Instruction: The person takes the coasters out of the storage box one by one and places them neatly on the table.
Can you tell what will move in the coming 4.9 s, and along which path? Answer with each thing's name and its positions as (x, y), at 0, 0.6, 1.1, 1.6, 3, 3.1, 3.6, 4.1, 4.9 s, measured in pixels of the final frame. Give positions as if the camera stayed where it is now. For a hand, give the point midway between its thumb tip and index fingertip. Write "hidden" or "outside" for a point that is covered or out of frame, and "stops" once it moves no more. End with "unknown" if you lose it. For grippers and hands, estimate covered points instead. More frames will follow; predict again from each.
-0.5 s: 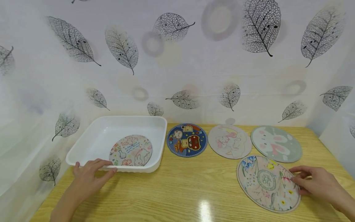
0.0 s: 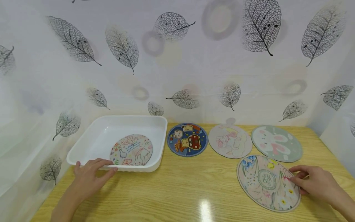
right hand: (290, 176) (290, 176) (284, 169) (269, 169) (228, 155) (226, 155) (214, 154) (202, 153) (184, 152)

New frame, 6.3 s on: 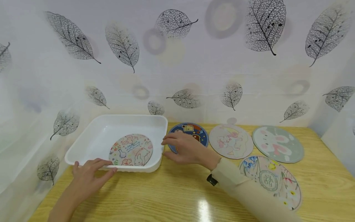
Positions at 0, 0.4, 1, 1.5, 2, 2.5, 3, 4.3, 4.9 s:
right hand: (163, 151) (156, 151) (144, 150) (140, 148) (139, 143) (143, 144) (143, 143) (143, 142) (140, 135)

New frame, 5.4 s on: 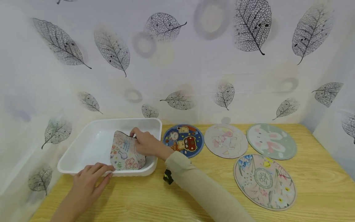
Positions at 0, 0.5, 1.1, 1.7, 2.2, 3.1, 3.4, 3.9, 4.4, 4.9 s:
round coaster with white rabbit, flowers and blue lettering: (127, 152) (126, 149) (128, 147) (134, 144) (134, 140) (137, 138) (139, 139) (146, 141) (151, 144) (157, 146)
right hand: (133, 139) (133, 136) (135, 132) (136, 129) (136, 125) (139, 120) (141, 121) (147, 122) (152, 123) (157, 127)

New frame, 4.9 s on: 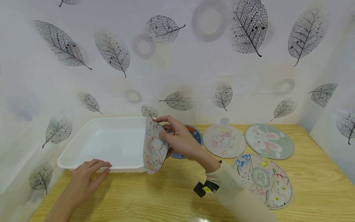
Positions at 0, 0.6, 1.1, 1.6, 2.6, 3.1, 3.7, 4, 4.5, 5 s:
round coaster with white rabbit, flowers and blue lettering: (156, 145) (162, 146) (165, 145) (169, 144) (192, 153) (194, 159) (200, 167) (203, 171) (204, 173) (205, 173)
right hand: (156, 127) (166, 128) (174, 129) (181, 128) (204, 135) (206, 141) (212, 148) (215, 152) (217, 156) (219, 156)

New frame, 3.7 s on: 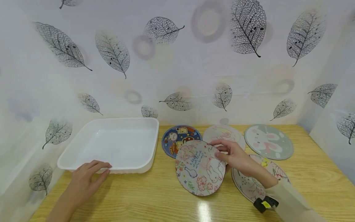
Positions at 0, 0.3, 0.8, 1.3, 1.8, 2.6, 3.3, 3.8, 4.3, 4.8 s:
round coaster with white rabbit, flowers and blue lettering: (200, 168) (203, 171) (204, 173) (205, 174) (206, 179) stops
right hand: (212, 149) (215, 153) (217, 156) (219, 157) (223, 166) (226, 171) (225, 169) stops

